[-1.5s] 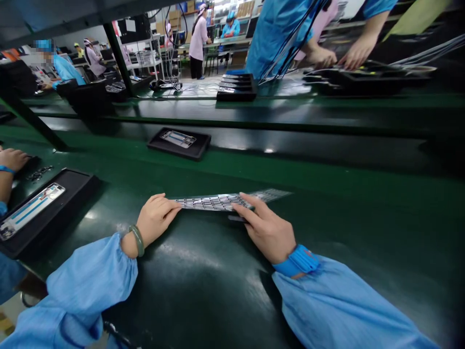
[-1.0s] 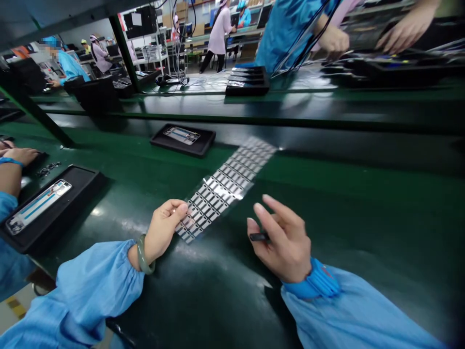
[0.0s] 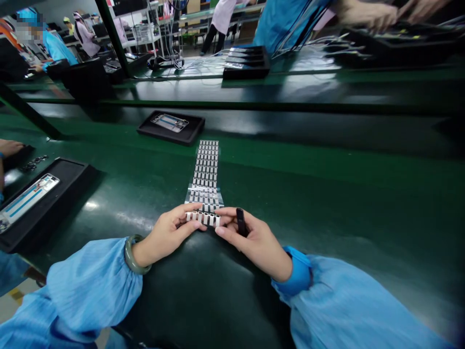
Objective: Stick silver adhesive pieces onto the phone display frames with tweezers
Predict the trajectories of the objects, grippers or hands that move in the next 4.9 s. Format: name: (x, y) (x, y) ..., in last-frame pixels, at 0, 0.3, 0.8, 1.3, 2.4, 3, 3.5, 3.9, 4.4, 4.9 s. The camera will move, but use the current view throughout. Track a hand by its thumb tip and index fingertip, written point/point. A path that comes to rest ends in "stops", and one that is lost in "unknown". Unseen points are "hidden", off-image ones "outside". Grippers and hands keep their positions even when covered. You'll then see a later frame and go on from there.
sheet of silver adhesive pieces: (206, 182) (202, 182) (201, 183) (201, 184) (198, 183) (194, 183) (194, 185) (200, 185) (201, 185) (171, 263)
black tweezers: (241, 222) (239, 223) (238, 224) (238, 225) (249, 221) (246, 216) (240, 220) (234, 226) (234, 229) (244, 229)
left hand: (200, 222)/(203, 205) (202, 227)/(204, 206) (202, 228)/(208, 214) (203, 228)/(211, 222) (200, 225)/(206, 212) (196, 220)/(203, 207) (211, 228)/(210, 215) (215, 231)/(220, 227) (210, 235)/(220, 219) (207, 229)/(208, 231)
right hand: (217, 227)/(213, 213) (217, 226)/(212, 213) (215, 229)/(211, 215) (217, 227)/(211, 218) (224, 218)/(226, 221) (221, 217)/(221, 226) (218, 220)/(218, 228) (214, 226)/(214, 235) (215, 233)/(218, 242) (224, 226)/(223, 225)

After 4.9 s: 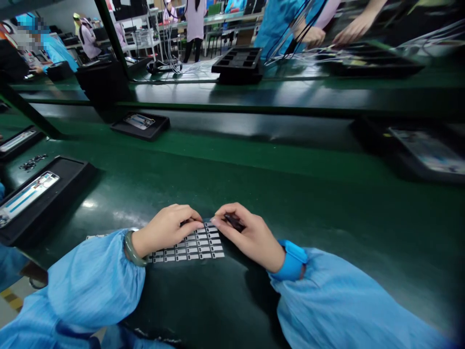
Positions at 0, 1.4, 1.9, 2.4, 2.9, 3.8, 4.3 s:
sheet of silver adhesive pieces: (166, 254) (167, 257) (143, 235) stops
black tweezers: (234, 222) (222, 224) (227, 231) (223, 229) (226, 230) (230, 238) (231, 238)
left hand: (200, 222)/(201, 225) (201, 223)/(210, 215) (208, 231)/(209, 217) (210, 240)/(209, 216) unknown
right hand: (216, 219)/(215, 219) (214, 221)/(210, 223) (221, 229)/(215, 227) (219, 229)/(212, 226) (219, 228)/(213, 228) (224, 237)/(215, 235) (223, 236)/(214, 234)

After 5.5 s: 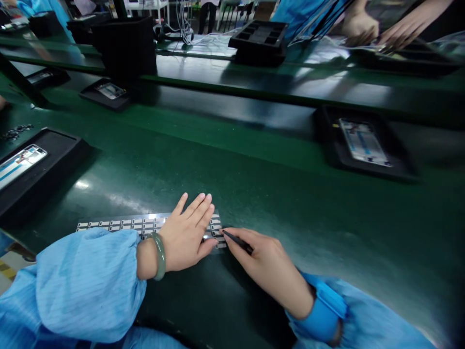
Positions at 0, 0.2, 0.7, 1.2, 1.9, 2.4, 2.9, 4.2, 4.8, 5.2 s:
black tweezers: (237, 240) (243, 236) (244, 237) (246, 234) (242, 250) (244, 246) (247, 244) (228, 249) (228, 255) (244, 257)
right hand: (229, 237)/(218, 233) (227, 232)/(220, 241) (227, 232)/(221, 240) (230, 231)/(222, 234) (232, 245)/(218, 239) (229, 241)/(222, 248) (229, 241)/(223, 250) (229, 246)/(224, 244) (226, 247)/(226, 249) (237, 250)/(231, 246)

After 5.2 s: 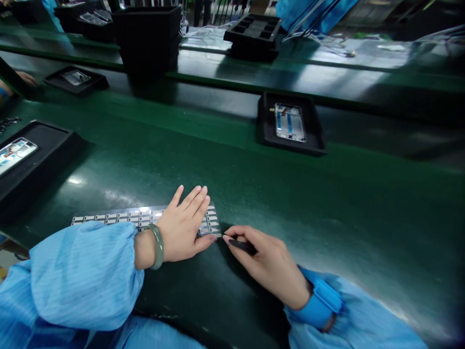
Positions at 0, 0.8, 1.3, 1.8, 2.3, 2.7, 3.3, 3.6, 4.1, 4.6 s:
sheet of silver adhesive pieces: (145, 218) (145, 218) (144, 218) (145, 219) (146, 219) (146, 218) (157, 223) (242, 191) (309, 204) (307, 205)
black tweezers: (240, 245) (235, 243) (227, 252) (230, 236) (228, 238) (247, 233) (305, 221) (393, 239) (400, 272) (376, 267)
left hand: (217, 237)/(211, 198) (217, 236)/(211, 199) (216, 238)/(209, 198) (216, 233)/(211, 199) (212, 228)/(212, 197) (212, 227)/(212, 197) (211, 270)/(209, 232) (259, 247)/(258, 233) (306, 250)/(307, 248) (307, 250)/(316, 253)
right hand: (233, 239)/(227, 236) (229, 239)/(222, 235) (228, 244)/(222, 244) (225, 234)/(221, 234) (226, 238)/(224, 236) (232, 229)/(233, 232) (293, 203)/(269, 214) (393, 221)/(354, 223) (351, 252)/(354, 249) (337, 254)/(338, 248)

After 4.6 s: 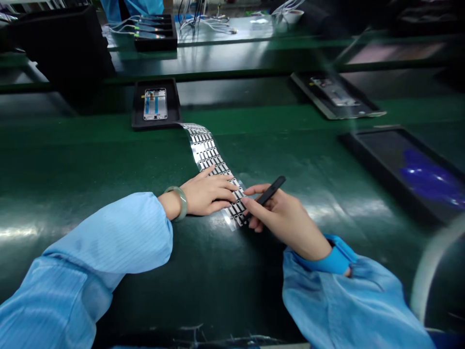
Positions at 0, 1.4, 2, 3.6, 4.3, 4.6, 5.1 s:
black tweezers: (264, 197) (274, 189) (290, 219) (260, 226) (220, 220) (230, 214) (236, 189)
black foam tray: (156, 105) (156, 105) (156, 105) (156, 105) (156, 105) (156, 105) (112, 108)
phone display frame with blue strips: (155, 104) (155, 104) (155, 104) (155, 104) (155, 104) (155, 104) (109, 107)
small silver adhesive piece: hidden hidden hidden hidden (179, 216) (178, 219) (199, 186)
left hand: (228, 204)/(235, 204) (237, 214)/(234, 198) (186, 205)/(186, 208) (176, 224)/(178, 222) (176, 224)/(177, 225) (170, 207)/(170, 201) (110, 129)/(112, 124)
right hand: (241, 199)/(245, 193) (250, 179)/(254, 174) (247, 201)/(247, 201) (229, 212)/(214, 224) (188, 219)/(190, 213) (201, 210)/(205, 207) (226, 179)/(220, 180)

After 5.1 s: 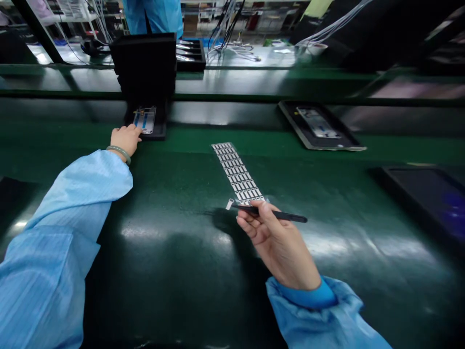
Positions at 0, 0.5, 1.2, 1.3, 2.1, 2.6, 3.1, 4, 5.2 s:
black tweezers: (270, 212) (270, 216) (203, 213) (201, 215) (198, 217) (198, 218) (200, 203) (192, 209) (193, 213)
black foam tray: (146, 120) (156, 176) (184, 268) stops
phone display frame with blue strips: (145, 119) (153, 182) (183, 280) stops
small silver adhesive piece: (230, 205) (226, 212) (169, 222) stops
left hand: (140, 138)/(143, 133) (154, 215)/(157, 212) (158, 240)/(162, 236) (159, 239)/(162, 233) (161, 241)/(163, 236) (164, 242)/(170, 231) (164, 243)/(167, 230) (164, 242)/(170, 227) (163, 241)/(169, 226)
right hand: (261, 201)/(252, 201) (251, 207)/(252, 204) (181, 212)/(189, 214) (179, 214)/(187, 217) (176, 216)/(182, 218) (176, 220)/(181, 219) (176, 206)/(184, 202) (173, 213)/(177, 211) (174, 218)/(175, 213)

